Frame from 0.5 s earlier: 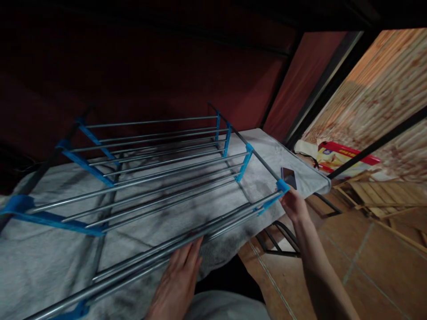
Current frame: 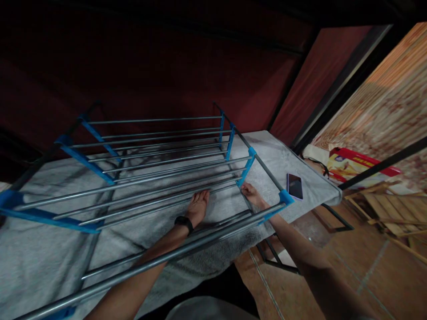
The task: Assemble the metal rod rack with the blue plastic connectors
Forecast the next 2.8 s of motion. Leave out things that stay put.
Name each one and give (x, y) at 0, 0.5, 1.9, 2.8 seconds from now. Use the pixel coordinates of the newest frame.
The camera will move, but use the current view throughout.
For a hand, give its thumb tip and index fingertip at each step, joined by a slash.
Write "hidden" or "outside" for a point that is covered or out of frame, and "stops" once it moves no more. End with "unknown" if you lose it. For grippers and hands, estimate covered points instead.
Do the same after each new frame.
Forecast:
thin metal rod: (180, 204) (182, 201) (171, 207) (160, 217)
left hand: (201, 203)/(209, 193) (205, 198)/(211, 193) (195, 205)/(202, 199) (171, 222)/(175, 208)

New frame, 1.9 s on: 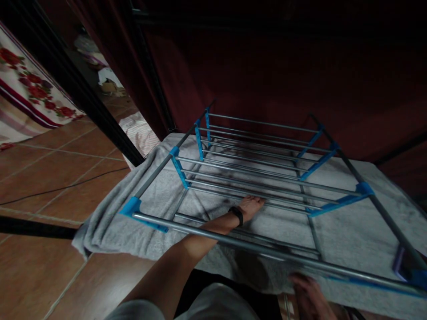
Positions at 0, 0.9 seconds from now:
left hand: (257, 206)/(264, 204) (237, 210)/(242, 200)
right hand: (288, 291)/(281, 268) (244, 206)/(237, 199)

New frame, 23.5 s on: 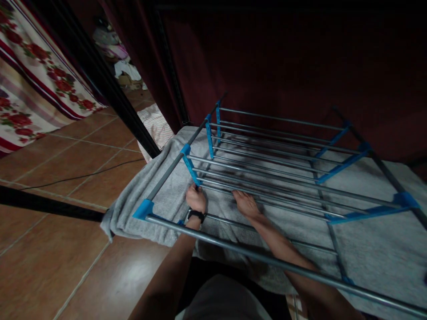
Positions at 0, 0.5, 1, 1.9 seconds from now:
metal rod rack with blue connectors: (257, 180) (258, 178) (256, 178) (267, 180)
left hand: (199, 188)/(198, 184) (202, 184)/(201, 185) (204, 186)/(197, 181) (230, 220)/(233, 218)
right hand: (238, 197)/(232, 194) (236, 196)/(234, 194) (242, 202)/(236, 196) (269, 230)/(263, 224)

